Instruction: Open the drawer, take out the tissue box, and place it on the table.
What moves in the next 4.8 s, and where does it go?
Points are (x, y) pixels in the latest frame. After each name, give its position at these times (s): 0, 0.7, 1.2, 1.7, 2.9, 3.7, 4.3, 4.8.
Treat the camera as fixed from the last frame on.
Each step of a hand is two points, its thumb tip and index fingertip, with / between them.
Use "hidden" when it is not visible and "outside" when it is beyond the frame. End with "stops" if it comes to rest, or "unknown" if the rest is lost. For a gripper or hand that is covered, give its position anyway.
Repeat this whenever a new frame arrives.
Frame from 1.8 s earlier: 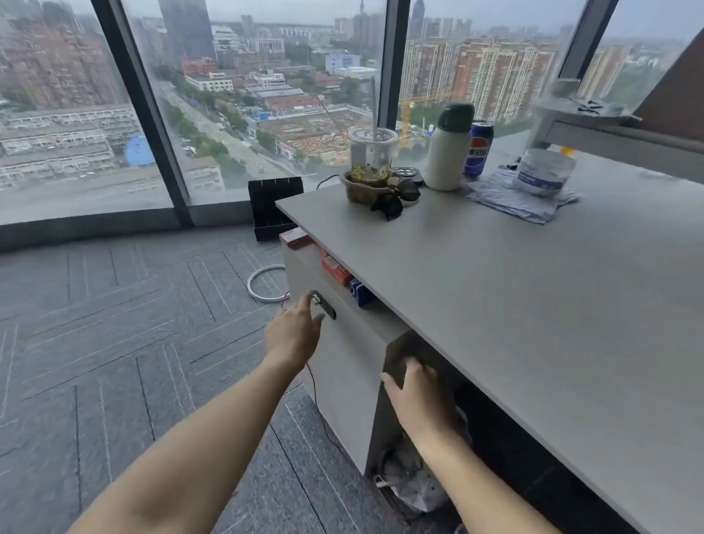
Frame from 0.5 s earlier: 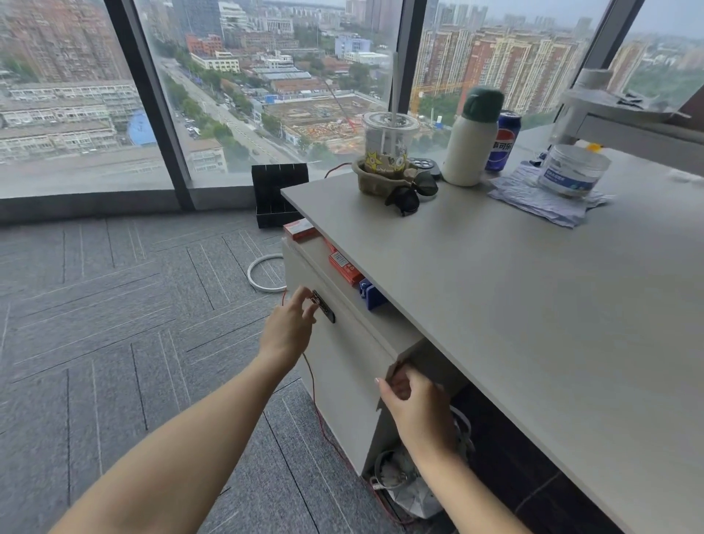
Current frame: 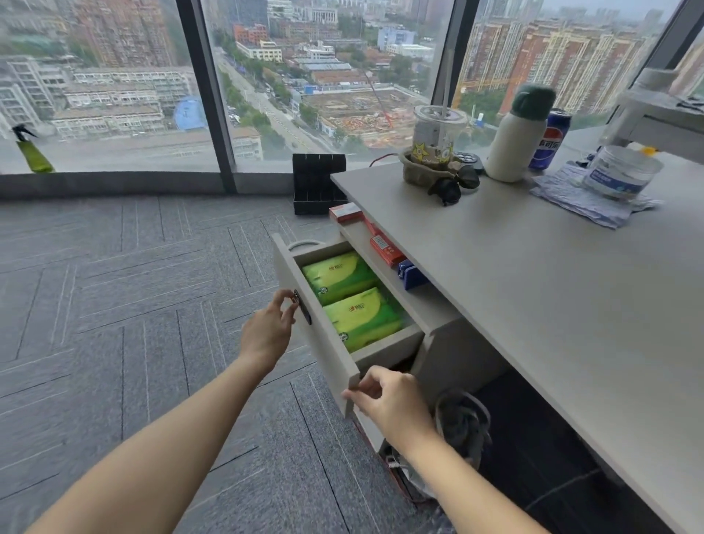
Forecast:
gray cabinet drawer: (347, 308) (323, 325) stops
green tissue pack: (365, 317) (365, 317) (304, 343) (307, 341) (553, 272) (635, 321) (593, 313) (593, 313)
green tissue pack: (339, 276) (339, 276) (339, 276) (339, 276) (339, 276) (339, 276) (339, 276) (289, 296)
left hand: (294, 303)/(294, 296) (231, 306)/(228, 281) (297, 375)/(293, 308) (304, 366)/(298, 305) (554, 300)/(595, 214) (671, 337)/(670, 256) (337, 257)/(335, 213) (284, 298)/(273, 257)
right hand: (339, 391)/(360, 397) (314, 367)/(309, 357) (331, 354)/(312, 308) (331, 353)/(313, 301) (613, 319)/(624, 226) outside (404, 256)/(398, 207) (311, 307)/(306, 266)

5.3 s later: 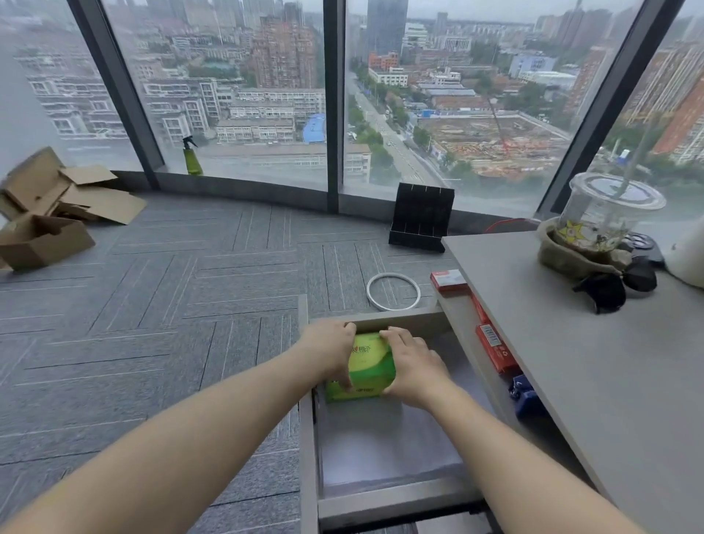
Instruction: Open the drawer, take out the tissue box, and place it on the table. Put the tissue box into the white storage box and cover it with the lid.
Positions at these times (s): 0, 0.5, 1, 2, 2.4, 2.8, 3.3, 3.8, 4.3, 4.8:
gray cabinet drawer: (394, 418) (394, 418) (394, 418) (394, 418) (394, 418) (394, 418) (394, 418) (394, 418) (400, 422) (420, 423)
green tissue pack: (363, 366) (371, 386) (372, 354) outside outside outside outside stops
left hand: (354, 391)/(349, 334) (356, 419)/(367, 358) (353, 382)/(376, 308) unknown
right hand: (378, 391)/(381, 327) (387, 412)/(397, 354) (391, 392)/(401, 317) unknown

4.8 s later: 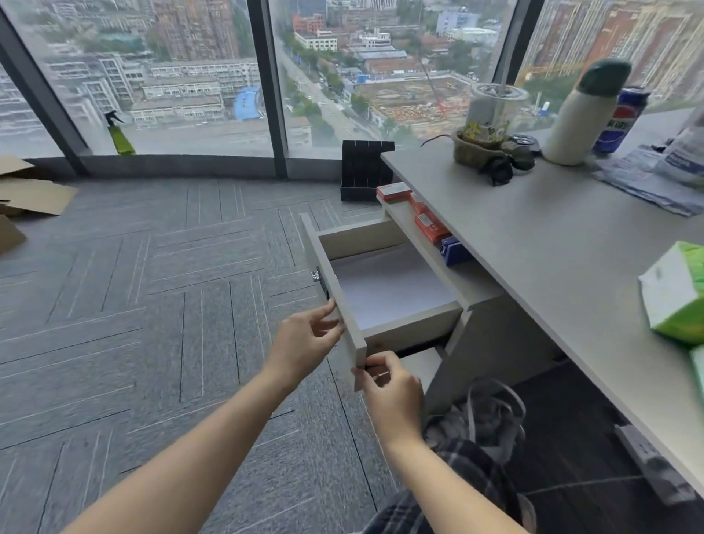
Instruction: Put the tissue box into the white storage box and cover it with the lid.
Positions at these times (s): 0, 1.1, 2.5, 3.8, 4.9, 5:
gray cabinet drawer: (380, 290) (421, 269) (523, 293) hidden hidden hidden
green tissue pack: (699, 369) (699, 369) outside hidden hidden hidden
left hand: (345, 325)/(332, 297) (430, 335)/(441, 288) outside unknown
right hand: (350, 364)/(362, 367) (464, 364)/(460, 338) outside unknown

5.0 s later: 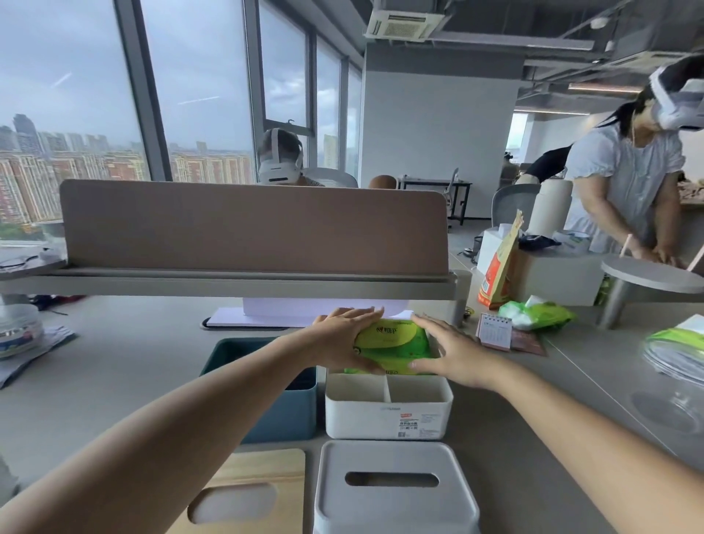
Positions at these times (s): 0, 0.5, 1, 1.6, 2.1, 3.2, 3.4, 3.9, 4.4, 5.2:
white slotted plastic lid: (394, 492) (394, 492) (400, 512) (416, 482) (414, 349) (388, 355) stops
left hand: (384, 370)/(382, 304) (385, 420)/(389, 352) outside/(368, 468) (378, 525)/(375, 454) (384, 367)/(380, 324) (362, 365)/(357, 331) (363, 374)/(358, 331) (357, 379)/(356, 330) (360, 379)/(357, 329) (368, 404)/(401, 372)
right hand: (408, 363)/(409, 312) (418, 421)/(410, 354) (430, 527)/(415, 472) (449, 512)/(435, 454) (439, 363)/(433, 325) (408, 361)/(406, 337) (411, 367)/(412, 327) (414, 371)/(413, 331) (417, 370)/(413, 334) (463, 415)/(437, 373)

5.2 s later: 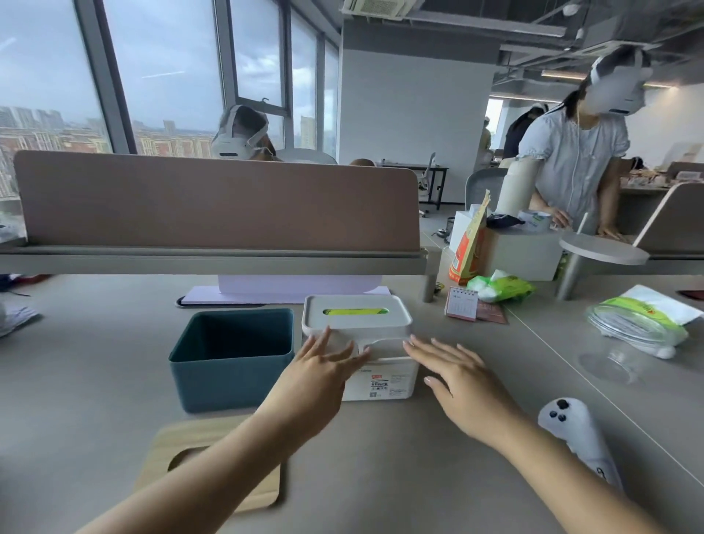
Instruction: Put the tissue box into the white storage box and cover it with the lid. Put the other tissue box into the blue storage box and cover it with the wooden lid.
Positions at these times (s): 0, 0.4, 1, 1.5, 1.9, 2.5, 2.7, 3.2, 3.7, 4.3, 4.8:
green tissue pack: outside outside outside outside outside outside outside (128, 326) (231, 314) (243, 345) (242, 344)
left hand: (340, 367)/(371, 337) (338, 380)/(369, 345) (354, 363)/(379, 335) (191, 352)/(201, 326) outside outside outside (86, 365)/(92, 274) (204, 339)/(212, 279) (218, 338)/(232, 337) (202, 383)/(216, 353)
right hand: (428, 374)/(405, 337) (423, 384)/(403, 350) (413, 362)/(407, 351) (285, 349)/(280, 322) outside outside outside (109, 363)/(113, 277) (233, 341)/(240, 285) (258, 333)/(253, 347) (237, 377)/(232, 357)

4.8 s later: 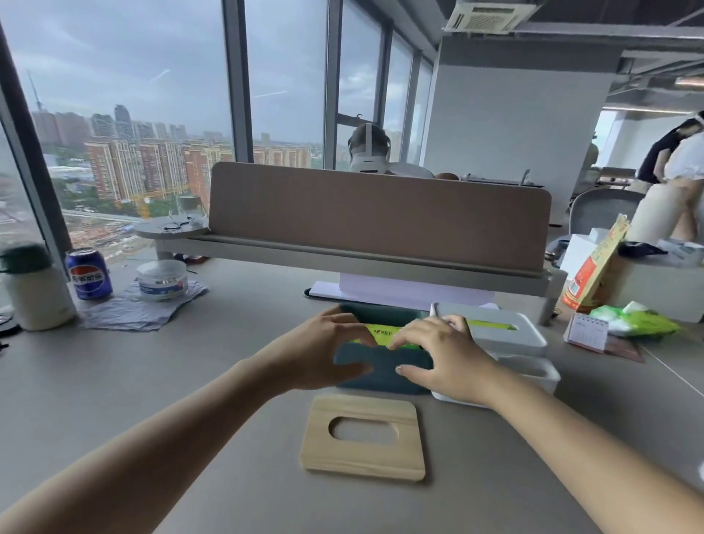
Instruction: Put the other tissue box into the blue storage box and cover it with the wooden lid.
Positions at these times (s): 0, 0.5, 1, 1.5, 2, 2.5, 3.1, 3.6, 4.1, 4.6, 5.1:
wooden slotted lid: (363, 435) (364, 426) (365, 430) (378, 380) (383, 330) (380, 326) stops
left hand: (373, 359)/(380, 336) (339, 469)/(350, 386) (333, 483)/(347, 397) (346, 437)/(367, 345) (358, 357)/(371, 301) (357, 340)/(367, 302) (358, 341)/(365, 300) (355, 351)/(367, 300) (360, 338)/(364, 296) (391, 353)/(390, 299) (390, 353)/(388, 296)
right hand: (395, 360)/(388, 343) (394, 478)/(391, 392) (395, 492)/(395, 397) (412, 446)/(410, 339) (411, 363)/(412, 295) (408, 345)/(407, 298) (409, 348)/(406, 300) (408, 350)/(405, 299) (411, 343)/(405, 301) (416, 333)/(410, 306) (414, 335)/(410, 313)

